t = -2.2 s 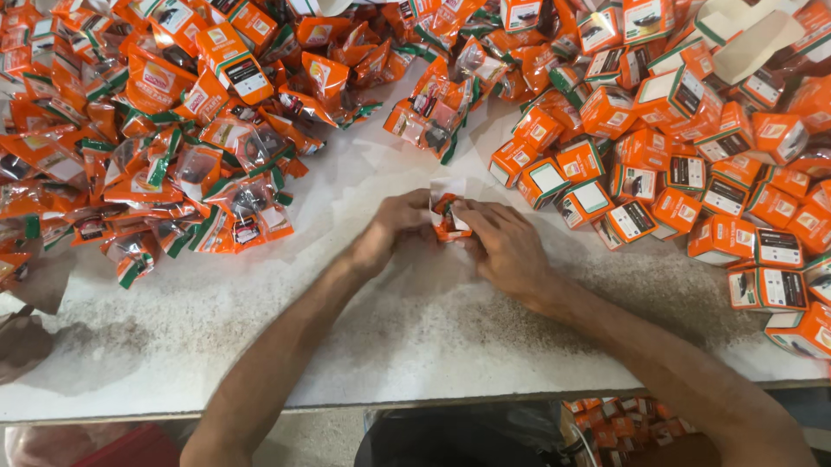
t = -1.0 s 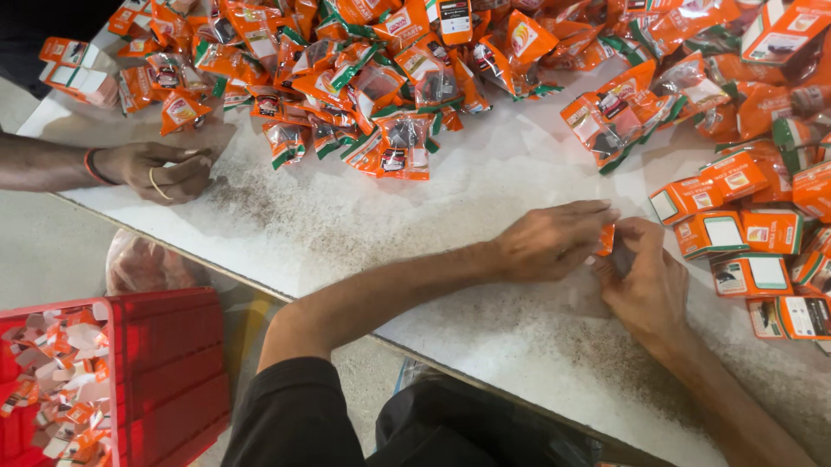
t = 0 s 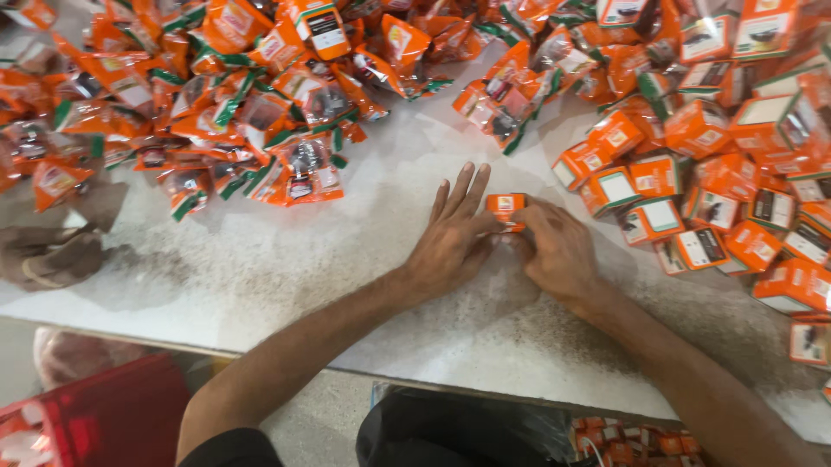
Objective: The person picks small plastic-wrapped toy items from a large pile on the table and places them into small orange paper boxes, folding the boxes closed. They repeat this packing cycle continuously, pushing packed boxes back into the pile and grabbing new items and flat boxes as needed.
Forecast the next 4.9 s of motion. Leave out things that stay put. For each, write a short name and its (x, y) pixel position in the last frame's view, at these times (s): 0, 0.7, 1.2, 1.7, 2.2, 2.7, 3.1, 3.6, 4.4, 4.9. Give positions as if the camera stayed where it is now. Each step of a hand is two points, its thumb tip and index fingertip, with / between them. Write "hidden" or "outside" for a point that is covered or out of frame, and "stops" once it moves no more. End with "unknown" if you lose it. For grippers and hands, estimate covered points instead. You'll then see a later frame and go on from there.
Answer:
small orange paper box: (506, 213) (610, 90) (564, 109) stops
left hand: (491, 245)/(505, 221) (103, 273)/(73, 250) (164, 219)/(139, 191) (221, 233)/(193, 194) (138, 217)/(131, 203) (32, 221)/(17, 214) (8, 231)/outside (8, 230)/outside outside outside
right hand: (509, 237)/(517, 215) (593, 183)/(646, 146) (538, 222)/(567, 183) (517, 230)/(543, 190) (507, 237)/(530, 194) (498, 239)/(520, 195) stops

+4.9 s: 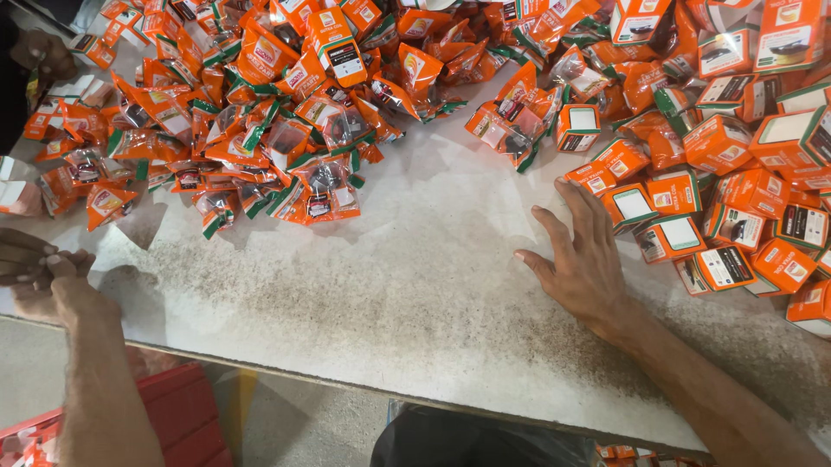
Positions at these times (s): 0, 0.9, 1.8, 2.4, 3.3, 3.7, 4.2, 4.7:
left hand: (51, 245)/(22, 248) (87, 254)/(77, 242) (374, 189)/(373, 185) (373, 187)/(376, 181) (383, 192)/(382, 183) (390, 197)/(377, 196) (393, 199)/(389, 190) (393, 199)/(386, 191)

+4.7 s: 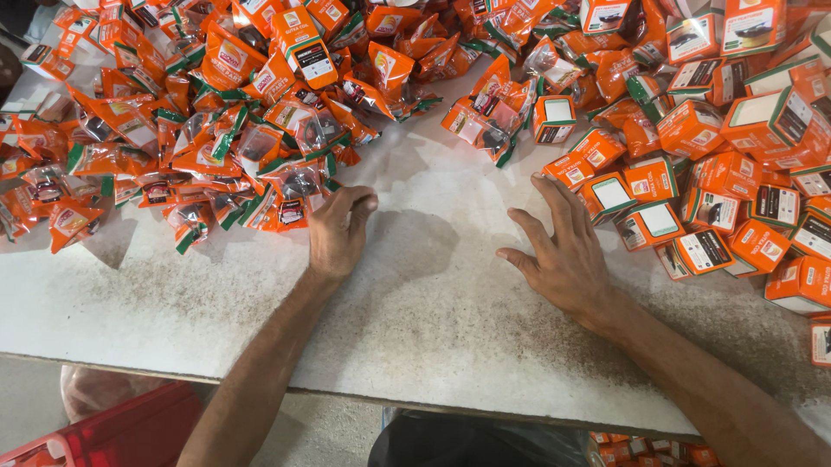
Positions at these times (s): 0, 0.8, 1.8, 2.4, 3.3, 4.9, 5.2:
left hand: (374, 201)/(367, 193) (356, 202)/(353, 186) (342, 192)/(332, 174) (352, 193)/(344, 175) (344, 190)/(337, 183) outside (392, 457)/(400, 435)

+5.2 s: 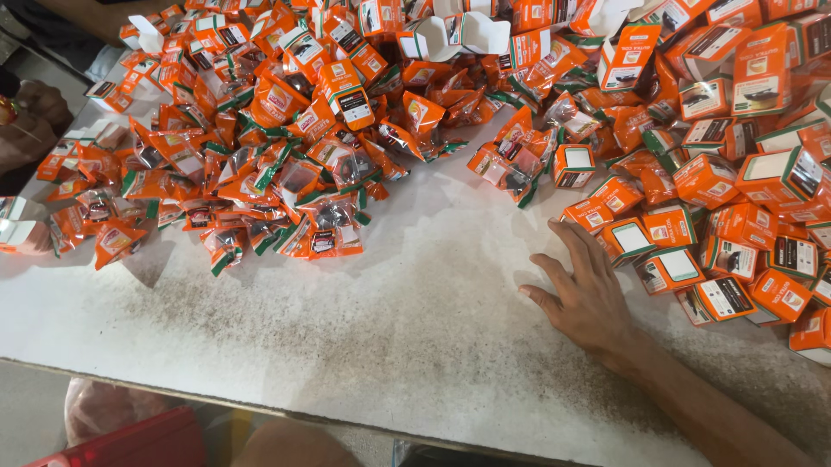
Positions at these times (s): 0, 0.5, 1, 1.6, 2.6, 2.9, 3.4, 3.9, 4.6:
small orange paper box: (348, 96) (345, 89) (451, 118) (582, 241) (542, 259) (532, 260) (523, 260) (523, 259) (530, 266)
orange and clear plastic packet: (504, 173) (504, 173) (504, 173) (504, 173) (528, 262) (523, 259) (520, 261) hidden hidden
left hand: outside/(431, 462) (364, 76)/(304, 65) (465, 154)/(425, 98) (518, 225)/(551, 205) (524, 284)/(530, 254) (526, 252)/(506, 223) (500, 253)/(514, 248) (519, 252)/(513, 248) (505, 293)/(508, 282)
right hand: (523, 292)/(536, 257) (523, 290)/(535, 255) (529, 298)/(532, 265) (544, 265)/(570, 228) (535, 285)/(539, 245) (519, 291)/(538, 245) (530, 292)/(526, 248) (522, 289)/(528, 256) (527, 292)/(543, 251)

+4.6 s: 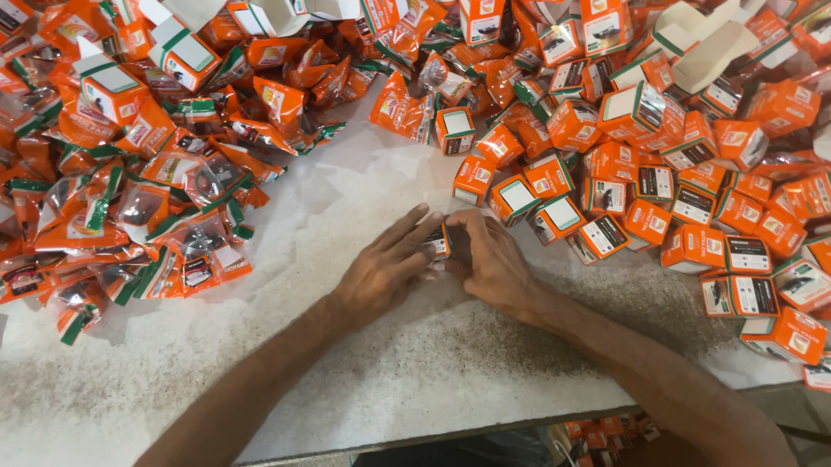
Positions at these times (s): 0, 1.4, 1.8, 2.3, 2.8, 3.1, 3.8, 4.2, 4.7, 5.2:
small orange paper box: (439, 243) (557, 169) stops
small orange paper box: (483, 19) (483, 19) (483, 19) (483, 19) (526, 33) (503, 198) (443, 236) (435, 233) (421, 227) (417, 227)
orange and clear plastic packet: (403, 109) (403, 109) (403, 109) (403, 109) (403, 109) (391, 99) (425, 227) (423, 229) (420, 227) hidden
left hand: (425, 271)/(425, 261) (737, 286)/(725, 187) (562, 243)/(545, 170) (621, 197)/(584, 135) (520, 58)/(503, 15) (437, 127)/(448, 90) (413, 247)/(412, 237) (423, 237)/(420, 219) (426, 215)/(417, 216) (417, 219)/(418, 218)
right hand: (447, 264)/(453, 221) (772, 288)/outside (629, 318)/(704, 274) (611, 234)/(674, 178) (571, 246)/(604, 185) (498, 225)/(514, 175) (433, 258)/(429, 219) (424, 258)/(424, 216) (429, 253)/(438, 202) (437, 249)/(427, 211)

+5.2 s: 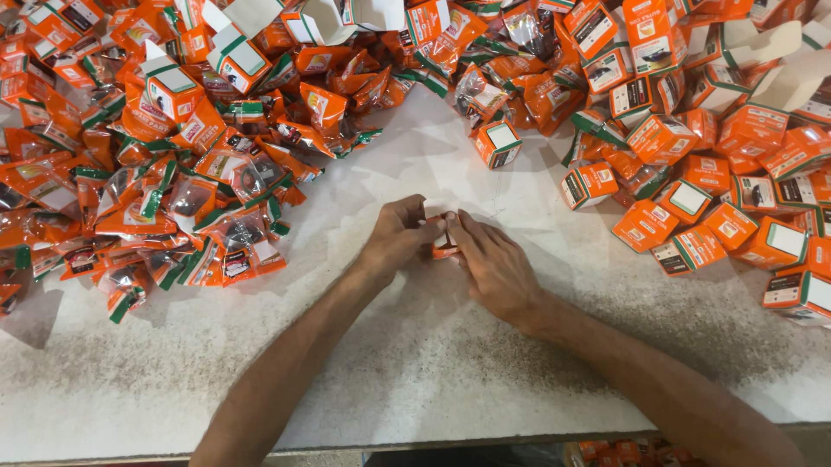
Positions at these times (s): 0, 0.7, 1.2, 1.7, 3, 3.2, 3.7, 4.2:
small orange paper box: (443, 233) (457, 237) (588, 122) (539, 163) stops
small orange paper box: (317, 22) (317, 22) (320, 20) (474, 220) (464, 221) (458, 219) (456, 222) (463, 222)
orange and clear plastic packet: (296, 143) (296, 143) (296, 143) (296, 143) (460, 220) (456, 218) (454, 221) hidden
left hand: (443, 226)/(444, 224) (448, 260)/(449, 242) (323, 84)/(332, 43) (455, 213)/(457, 190) (464, 224)/(440, 202) (466, 211)/(453, 199) (433, 219)/(444, 217) (459, 246)/(463, 215)
right hand: (462, 256)/(454, 218) (466, 261)/(460, 235) (484, 211)/(522, 167) (461, 257)/(483, 188) (465, 251)/(467, 201) (461, 252)/(472, 199) (471, 248)/(461, 214) (470, 248)/(482, 212)

